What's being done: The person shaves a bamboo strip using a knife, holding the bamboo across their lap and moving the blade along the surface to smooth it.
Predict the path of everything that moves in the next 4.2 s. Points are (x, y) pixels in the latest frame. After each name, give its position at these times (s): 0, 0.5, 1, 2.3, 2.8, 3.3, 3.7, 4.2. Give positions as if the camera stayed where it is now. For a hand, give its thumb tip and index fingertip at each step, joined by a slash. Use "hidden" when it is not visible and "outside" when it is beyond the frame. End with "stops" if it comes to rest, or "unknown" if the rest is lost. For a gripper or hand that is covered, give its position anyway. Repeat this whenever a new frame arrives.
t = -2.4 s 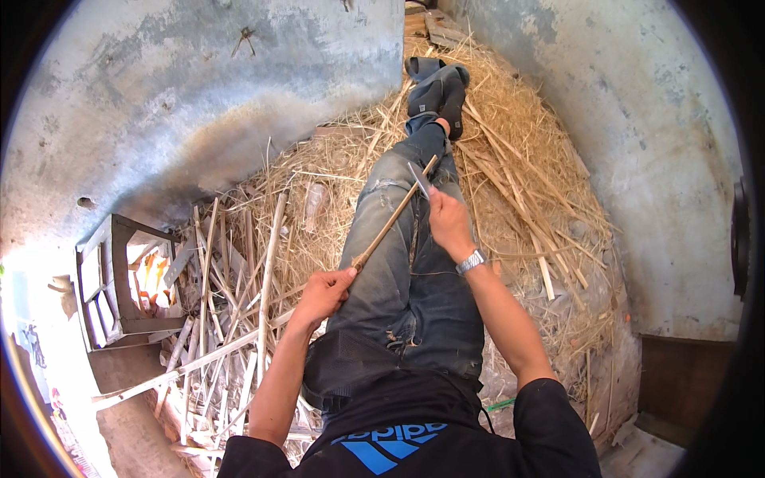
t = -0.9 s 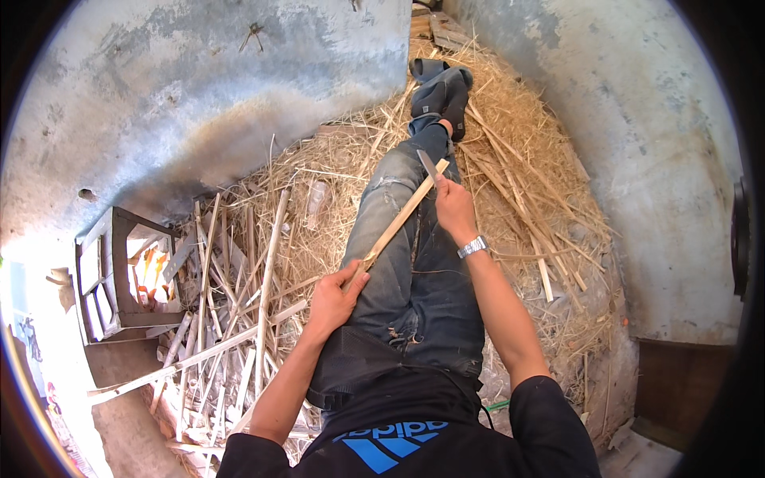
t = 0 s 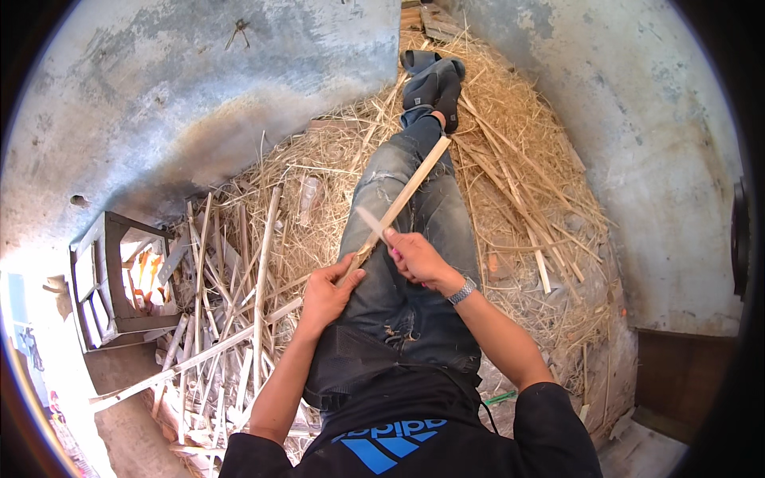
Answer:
knife with pink handle: (380, 232) (373, 228) (415, 198) (391, 214) (460, 226) (561, 241) (516, 233) (480, 235)
left hand: (361, 273)/(353, 257) (364, 262)/(351, 242) (368, 264)/(367, 265) (356, 260)/(346, 255) (350, 259)/(347, 238) (285, 315)/(266, 300) (284, 319)/(272, 302) (295, 304)/(287, 291)
right hand: (387, 232)/(395, 261) (371, 246)/(382, 250) (383, 227)/(413, 225) (404, 221)/(410, 241) (448, 235)/(457, 230) (550, 244)/(552, 247) (501, 243)/(503, 243) (473, 242)/(475, 244)

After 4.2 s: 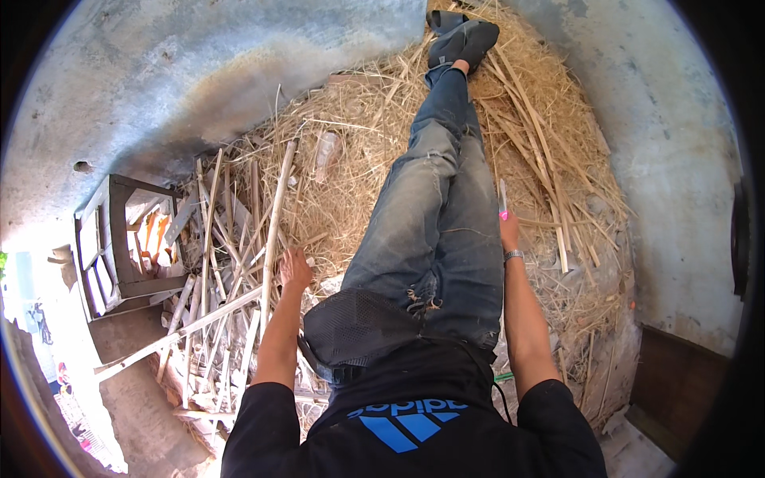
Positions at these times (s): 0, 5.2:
left hand: (306, 264)/(299, 250) (293, 310)/(270, 296)

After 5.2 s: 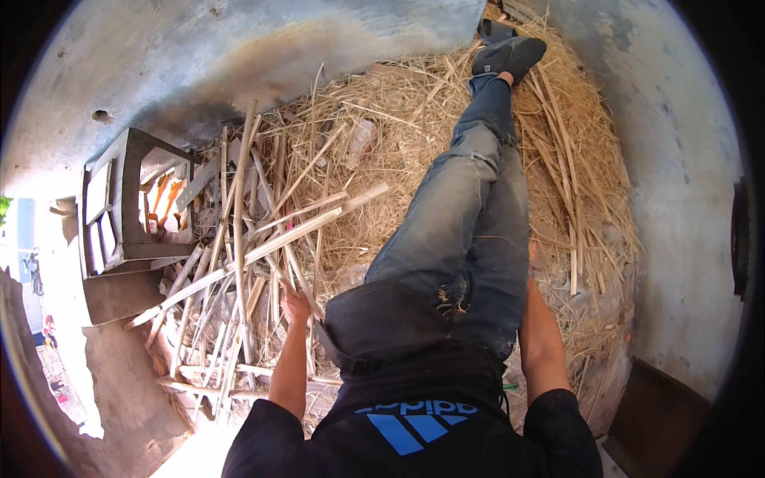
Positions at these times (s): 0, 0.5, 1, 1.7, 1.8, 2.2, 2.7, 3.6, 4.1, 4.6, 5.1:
knife with pink handle: hidden hidden hidden (563, 209) (562, 202) (523, 198) (447, 193) (487, 173) (444, 180) (462, 156) (527, 143)
wide bamboo strip: hidden hidden (298, 325) (399, 162) (428, 186) (449, 191) (450, 183) (451, 186) (450, 166) (439, 178) (451, 173)
left hand: (301, 295)/(279, 278) (296, 345)/(280, 331) (327, 399)/(322, 394) (366, 208)/(368, 207) (402, 208)/(399, 217) (429, 206)/(416, 211) (428, 203)/(417, 205) (420, 215)/(408, 220) (431, 187)/(424, 195) (400, 229)/(392, 235) (409, 216)/(402, 216)

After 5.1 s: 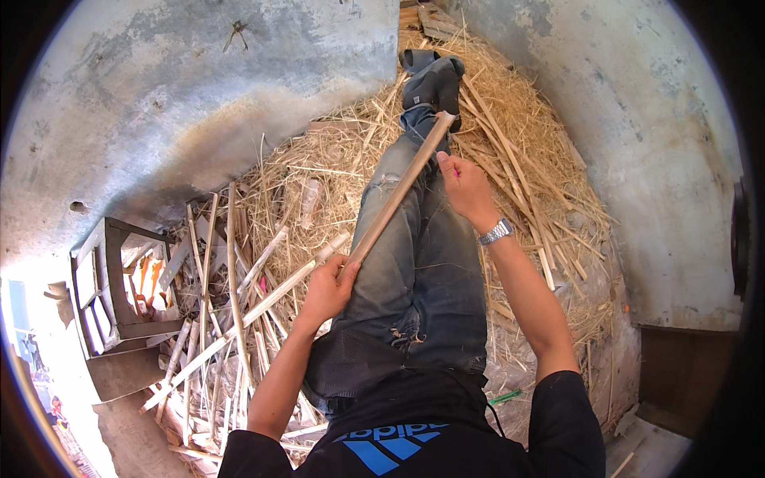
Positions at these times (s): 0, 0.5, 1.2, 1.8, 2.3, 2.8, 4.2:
knife with pink handle: (449, 167) (434, 156) (415, 218) (472, 166) (429, 173) (403, 187) (433, 152)
wide bamboo strip: (385, 216) (383, 214) (376, 204) (402, 215) (387, 204) (379, 205) (374, 221)
left hand: (354, 265)/(350, 265) (340, 274)/(335, 271) (337, 282)/(336, 289) (356, 290)/(347, 294) (340, 293)/(331, 293) (334, 301)/(324, 298) (308, 316)/(302, 310)
right hand: (442, 156)/(450, 180) (447, 156)/(445, 179) (407, 215)/(424, 231) (462, 168)/(474, 196) (422, 177)/(439, 197) (403, 201)/(425, 210) (422, 157)/(440, 179)

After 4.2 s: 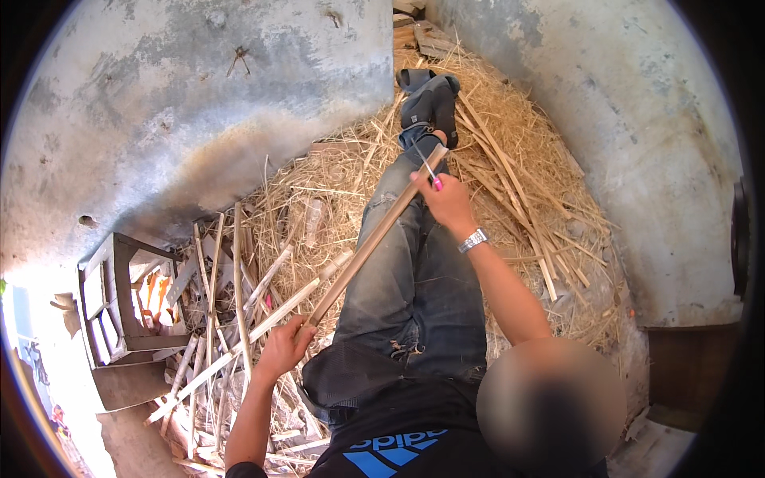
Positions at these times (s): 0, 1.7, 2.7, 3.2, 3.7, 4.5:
knife with pink handle: (429, 171) (427, 193) (402, 231) (431, 196) (386, 236) (439, 168)
wide bamboo strip: (374, 239) (341, 255) (380, 232) (383, 237) (369, 250) (368, 254)
left hand: (312, 331)/(307, 326) (595, 476)/(612, 459) (370, 251)/(361, 248) (341, 301)/(336, 305) (322, 325)/(321, 331) (315, 336)/(312, 335)
right hand: (418, 176)/(437, 197) (413, 190)/(425, 213) (397, 235)/(416, 248) (432, 204)/(449, 218) (389, 243)/(413, 246) (424, 178)/(433, 183)

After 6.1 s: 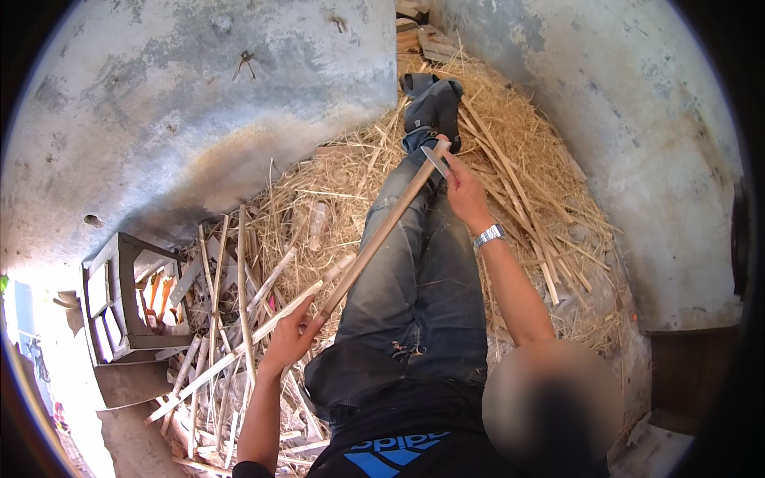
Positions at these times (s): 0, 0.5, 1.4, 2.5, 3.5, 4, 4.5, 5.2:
knife with pink handle: (439, 164) (438, 162) (393, 214) (388, 198) (380, 241) (374, 249) (378, 246) (403, 228)
left hand: (321, 319)/(311, 295) (309, 322)/(312, 308) (337, 289)/(338, 282) (349, 277)/(353, 276) (358, 273)/(357, 280) (360, 268)/(359, 275) (364, 267)/(361, 273) (358, 269)/(356, 274)
right hand: (448, 171)/(445, 158) (444, 171)/(441, 155) (413, 227)/(404, 207) (415, 210)/(402, 195) (404, 256)/(391, 239) (401, 256)/(389, 239) (395, 256)/(384, 238) (409, 243)/(405, 225)

